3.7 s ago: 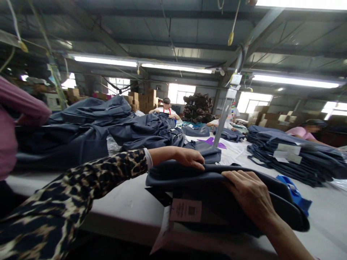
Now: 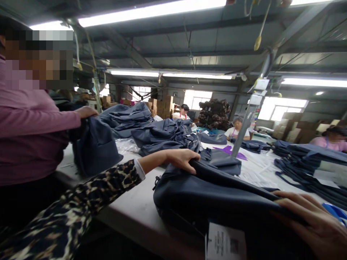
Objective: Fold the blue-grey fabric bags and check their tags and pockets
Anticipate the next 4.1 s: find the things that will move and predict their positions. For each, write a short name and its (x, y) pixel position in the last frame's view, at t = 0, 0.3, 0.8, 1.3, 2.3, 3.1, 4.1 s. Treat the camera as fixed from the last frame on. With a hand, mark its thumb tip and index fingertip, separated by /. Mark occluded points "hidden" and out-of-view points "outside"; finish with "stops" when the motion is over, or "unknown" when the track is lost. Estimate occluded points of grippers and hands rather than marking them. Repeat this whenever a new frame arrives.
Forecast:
blue-grey fabric bag: (228, 213) (233, 216) (228, 217) (226, 216) (225, 214) (238, 237) (210, 234)
left hand: (197, 173)/(198, 166) (220, 171)/(210, 166) (225, 177)/(231, 178) (235, 180)/(228, 180) (233, 190)/(229, 178) (214, 170)/(215, 170) unknown
right hand: (279, 210)/(270, 204) (273, 206)/(269, 203) (268, 206)/(265, 204) (265, 204)/(261, 201) (256, 188)/(260, 181) (259, 183)/(260, 181) (224, 195)/(229, 200)

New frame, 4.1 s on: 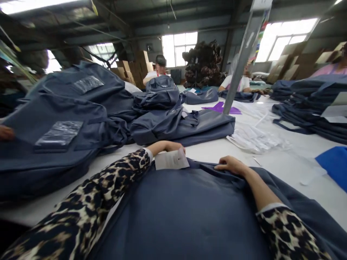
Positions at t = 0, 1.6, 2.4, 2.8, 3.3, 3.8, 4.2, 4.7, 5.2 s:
blue-grey fabric bag: (198, 213) (219, 198) (191, 196) (218, 210) (205, 196) (201, 184) (202, 184) (183, 162) (208, 192)
paper hang tags: (172, 160) (172, 160) (172, 160) (172, 160) (170, 146) (184, 155) (178, 169) (175, 164) (164, 177)
right hand: (214, 166)/(220, 168) (259, 221)/(253, 194) (241, 227)/(238, 196) (235, 219)/(233, 193) (189, 147)/(194, 152) unknown

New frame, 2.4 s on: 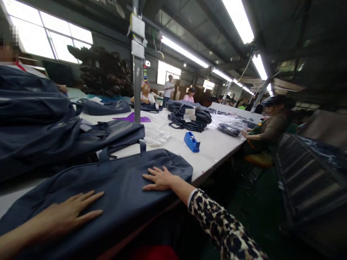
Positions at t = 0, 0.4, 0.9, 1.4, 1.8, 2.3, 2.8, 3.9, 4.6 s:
blue-grey fabric bag: (106, 199) (133, 192) (121, 190) (114, 181) (115, 182) (89, 174) (120, 182) (125, 198) (125, 195)
paper hang tags: (69, 169) (69, 169) (64, 159) (86, 161) (81, 176) (76, 175) (62, 183) (89, 180) (88, 183)
left hand: (98, 205)/(105, 191) (110, 183)/(110, 170) (109, 185)/(109, 170) (94, 178)/(93, 166) (80, 171)/(86, 166) (93, 185)/(91, 172) (92, 184)/(91, 170) (111, 190)/(116, 179) (125, 188)/(124, 175)
right hand: (146, 188)/(146, 174) (144, 188)/(144, 175) (96, 158)/(105, 161) unknown

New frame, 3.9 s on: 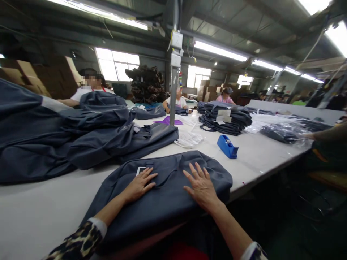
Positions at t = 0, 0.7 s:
left hand: (154, 183)/(157, 174) (165, 184)/(163, 172)
right hand: (183, 187)/(183, 173) (199, 179)/(196, 172)

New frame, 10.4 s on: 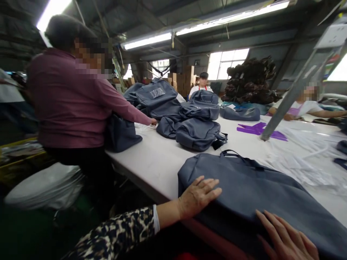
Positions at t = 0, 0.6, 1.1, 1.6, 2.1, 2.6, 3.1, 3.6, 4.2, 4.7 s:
blue-grey fabric bag: (255, 202) (249, 200) (252, 216) (245, 211) (254, 209) (243, 205) (255, 200) (250, 191) (253, 191) (247, 194)
left hand: (211, 199)/(221, 191) (185, 173)/(179, 172) (184, 179)/(183, 167) (211, 196)/(217, 197) (229, 180)/(221, 179) (237, 223)/(249, 215) (239, 205)/(244, 208) (257, 202)/(264, 205) (253, 197)/(263, 181) (245, 202)/(255, 187)

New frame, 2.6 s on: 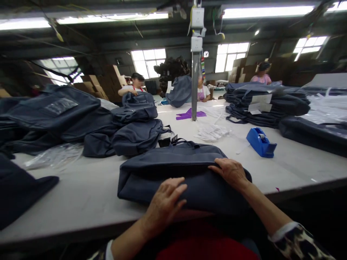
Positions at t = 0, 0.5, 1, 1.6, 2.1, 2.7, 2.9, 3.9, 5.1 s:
blue-grey fabric bag: (182, 177) (187, 168) (182, 164) (184, 162) (183, 167) (173, 175) (181, 194) (185, 186) (173, 185)
left hand: (179, 193)/(184, 181) (178, 179)/(183, 178) (184, 170)/(189, 168) (188, 167)/(189, 151) (186, 173)/(188, 158) (187, 156)/(188, 154) (191, 167)/(190, 166) (184, 190)/(189, 174) (195, 198)/(195, 186)
right hand: (209, 166)/(218, 168) (206, 157)/(208, 152) (226, 172)/(214, 166) (218, 169)/(216, 171) (217, 170)/(215, 172) (232, 176)/(227, 176) (243, 206)/(234, 210) (230, 207)/(227, 211) (220, 175)/(216, 175)

